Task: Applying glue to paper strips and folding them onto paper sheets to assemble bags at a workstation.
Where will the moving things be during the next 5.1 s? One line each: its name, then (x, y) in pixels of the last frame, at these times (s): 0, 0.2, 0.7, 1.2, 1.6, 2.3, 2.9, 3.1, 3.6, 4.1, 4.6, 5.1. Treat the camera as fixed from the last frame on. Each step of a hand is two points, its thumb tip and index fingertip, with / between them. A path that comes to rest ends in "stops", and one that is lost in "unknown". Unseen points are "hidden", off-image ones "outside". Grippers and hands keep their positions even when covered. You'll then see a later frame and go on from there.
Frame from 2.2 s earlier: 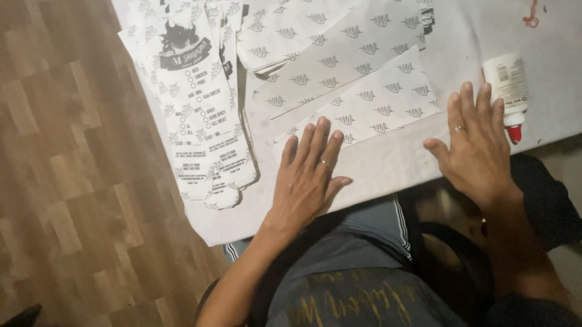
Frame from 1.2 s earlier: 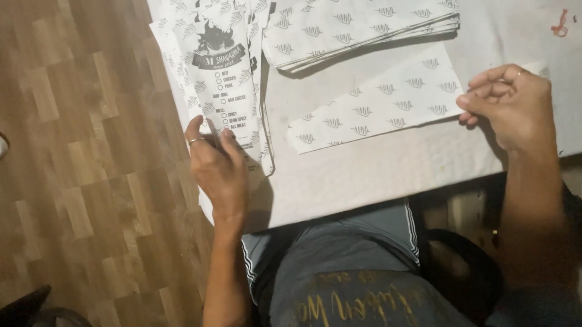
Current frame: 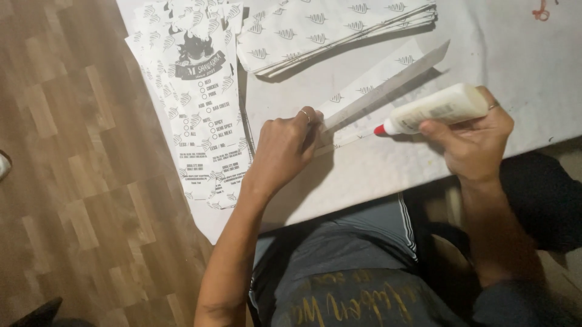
white glue bottle with red tip: (435, 110) (434, 109) (519, 81) (401, 120) (321, 147) (431, 104) (518, 69) (518, 69) (518, 69) (518, 69) (548, 66) (425, 116)
white printed paper sleeve: (368, 102) (367, 98) (368, 97) (359, 101) (351, 95) (361, 103) (362, 102) (374, 146) (319, 133) (203, 120) stops
white printed paper sleeve: (336, 22) (336, 22) (336, 22) (336, 22) (336, 22) (336, 22) (336, 22) (336, 22) (332, 28) (365, 108) (371, 112) (376, 112)
left hand: (313, 127)/(315, 126) (316, 125)/(314, 127) (315, 124)/(311, 123) (308, 115)/(306, 125) (304, 112)/(305, 119) (332, 171)/(339, 138) (354, 195)/(342, 139) (355, 212)/(343, 170) (267, 165)/(257, 147) (235, 134)/(225, 123) (316, 155)/(325, 137) (305, 144)/(317, 139)
right hand: (423, 123)/(441, 102) (425, 120)/(444, 102) (508, 84)/(545, 71) (402, 128)/(418, 109) (322, 161)/(335, 139) unknown

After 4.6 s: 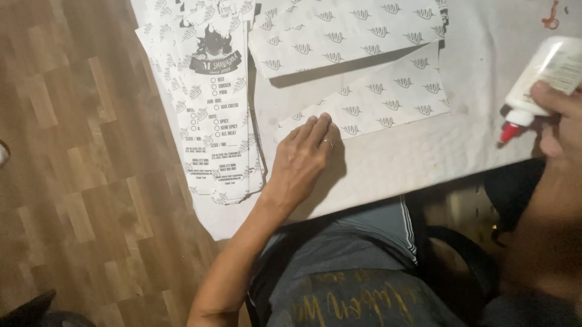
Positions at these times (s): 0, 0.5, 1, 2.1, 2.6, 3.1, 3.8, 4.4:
white glue bottle with red tip: (544, 84) (438, 127) (494, 102) (342, 137) (518, 93) stops
white printed paper sleeve: (373, 102) (378, 103) (377, 99) (365, 87) (371, 102) (372, 102) (386, 126) (286, 126)
white printed paper sleeve: (350, 35) (350, 35) (350, 35) (350, 35) (350, 35) (350, 35) (350, 35) (385, 98)
left hand: (316, 142)/(328, 126) (306, 129)/(319, 126) (314, 111)/(308, 121) (307, 101)/(308, 103) (339, 151)/(327, 130) (344, 163)/(344, 129) (390, 202)/(369, 122) (232, 141)/(232, 125)
right hand: (530, 86)/(540, 68) (425, 136)/(446, 117) (476, 103)/(512, 93) (331, 151)/(355, 130) (535, 86)/(540, 72) (353, 176)/(362, 124) (414, 72)/(421, 33) (400, 115)/(390, 111)

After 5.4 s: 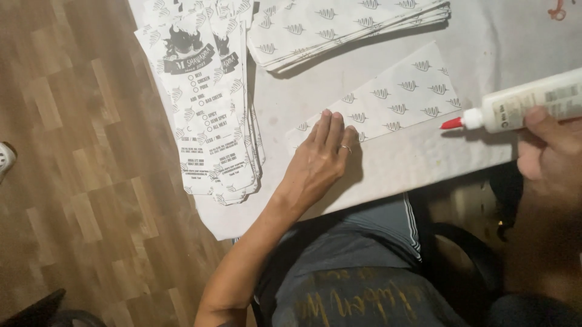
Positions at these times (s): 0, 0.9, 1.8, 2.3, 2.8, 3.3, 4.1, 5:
white glue bottle with red tip: (526, 104) (503, 119) (434, 128) (534, 98) (495, 102) (352, 143) (528, 87) (528, 87)
white printed paper sleeve: (382, 104) (380, 105) (383, 99) (383, 98) (380, 93) (371, 85) (383, 104) (371, 107)
left hand: (334, 142)/(347, 126) (337, 140)/(350, 122) (323, 129)/(329, 127) (328, 119)/(326, 127) (324, 112)/(320, 126) (324, 99)/(327, 102) (363, 171)/(356, 133) (380, 156)/(348, 92)
right hand: (536, 104)/(548, 91) (496, 125)/(533, 109) (427, 134)/(451, 117) (522, 100)/(566, 89) (485, 106)/(515, 95) (345, 157)/(365, 138) (462, 108)/(483, 79) (368, 43)/outside

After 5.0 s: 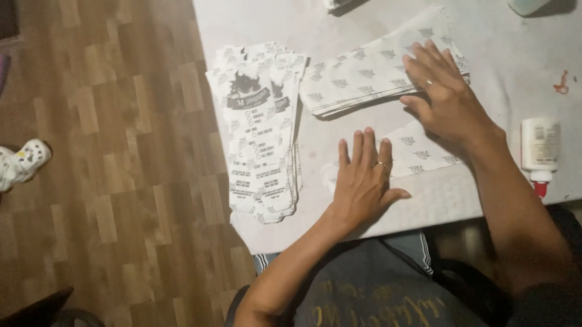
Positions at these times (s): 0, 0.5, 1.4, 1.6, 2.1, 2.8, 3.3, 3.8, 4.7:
white glue bottle with red tip: (540, 150) (540, 150) (536, 150) (548, 136) (477, 155) (460, 153) (549, 149) (460, 151) (554, 134)
white printed paper sleeve: (405, 153) (422, 214) (246, 123) stops
white printed paper sleeve: (382, 71) (394, 93) (409, 137) (409, 137) (409, 137) (409, 137) (412, 136) (413, 135) (402, 137)
left hand: (408, 195)/(386, 140) (398, 224)/(404, 206) (317, 135)/(318, 141) (360, 161)/(362, 142) (358, 152)/(349, 156) (348, 146)/(339, 150) (351, 145)/(344, 151) (353, 142)/(349, 148) (358, 164)/(359, 161)
right hand: (406, 101)/(407, 56) (438, 108)/(410, 101) (532, 140)/(545, 135) (557, 134)/(562, 129) (477, 160)/(511, 150) (455, 155)/(481, 145) (548, 147)/outside (462, 152)/(487, 146) (565, 124)/(579, 118)

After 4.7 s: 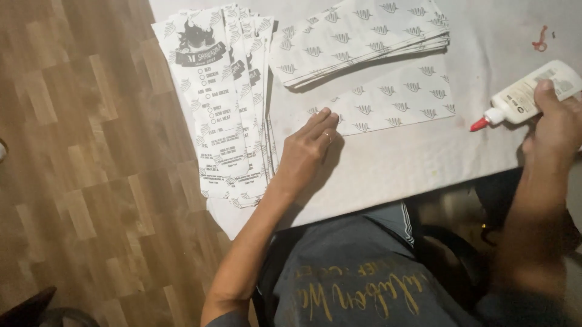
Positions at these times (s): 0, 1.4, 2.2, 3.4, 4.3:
white printed paper sleeve: (382, 103) (387, 103) (382, 99) (210, 92) (218, 99)
white printed paper sleeve: (362, 36) (362, 36) (362, 36) (358, 41) (371, 123)
left hand: (337, 136)/(338, 133) (347, 153)/(348, 134) (368, 116)/(344, 92) (221, 124)/(179, 107) (340, 152)/(351, 135)
right hand: (544, 83)/(558, 75) (381, 160)/(411, 113) (413, 100)/(451, 68) (407, 59)/(374, 42) (518, 94)/(566, 81)

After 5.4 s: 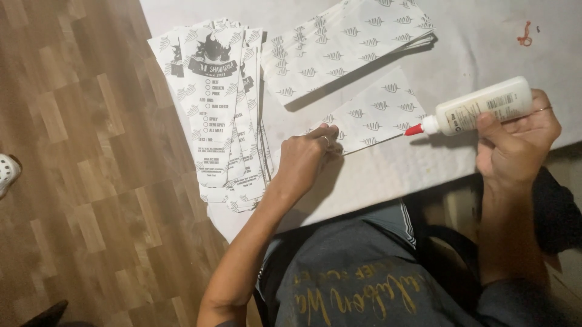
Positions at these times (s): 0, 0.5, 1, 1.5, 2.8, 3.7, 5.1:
white glue bottle with red tip: (478, 108) (435, 126) (463, 122) (422, 128) (383, 140) (516, 124) (527, 132)
white printed paper sleeve: (362, 120) (362, 119) (362, 119) (362, 118) (355, 118) (360, 121) (356, 171)
left hand: (336, 147)/(327, 155) (331, 144)/(326, 153) (336, 149)/(325, 156) (323, 142)/(329, 132) (319, 130)/(318, 135) (347, 179)/(342, 145) (318, 191)/(318, 178)
right hand: (478, 111)/(510, 100) (433, 131)/(461, 115) (461, 126)/(491, 113) (418, 132)/(445, 117) (385, 143)/(401, 130) (524, 114)/(546, 99) (380, 68)/(359, 45)

